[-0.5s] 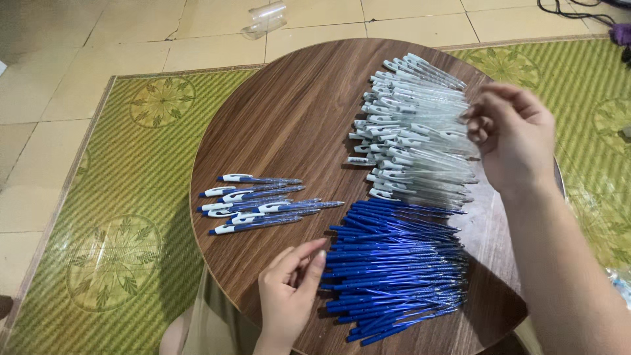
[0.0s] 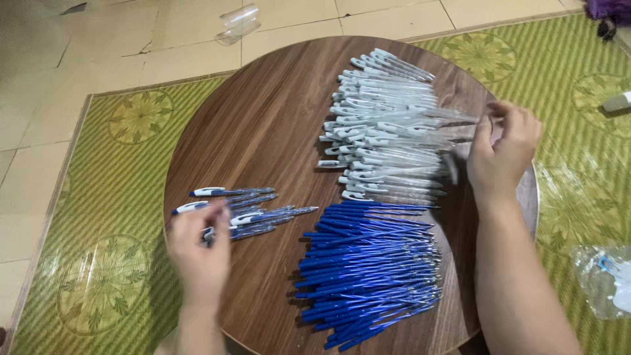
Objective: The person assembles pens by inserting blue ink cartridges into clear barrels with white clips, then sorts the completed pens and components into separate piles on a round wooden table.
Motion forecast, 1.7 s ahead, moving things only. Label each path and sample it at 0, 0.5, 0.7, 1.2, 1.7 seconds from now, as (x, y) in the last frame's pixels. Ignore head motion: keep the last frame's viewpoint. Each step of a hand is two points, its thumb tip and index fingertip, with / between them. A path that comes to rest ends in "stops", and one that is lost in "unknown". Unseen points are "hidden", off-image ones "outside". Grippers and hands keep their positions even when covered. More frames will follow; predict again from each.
assembled blue pen with white clip: (232, 191) (232, 195) (238, 192) (232, 178) (362, 164)
clear pen barrel with white clip: (456, 116) (449, 115) (438, 116) hidden hidden
left hand: (225, 215)/(224, 207) (205, 203)/(203, 191) (209, 201)/(207, 196) (206, 188)/(207, 188) (309, 176)/(311, 170)
right hand: (489, 120)/(489, 108) (480, 113)/(486, 106) (464, 115)/(464, 111) (459, 108)/(471, 93) (378, 155)/(366, 139)

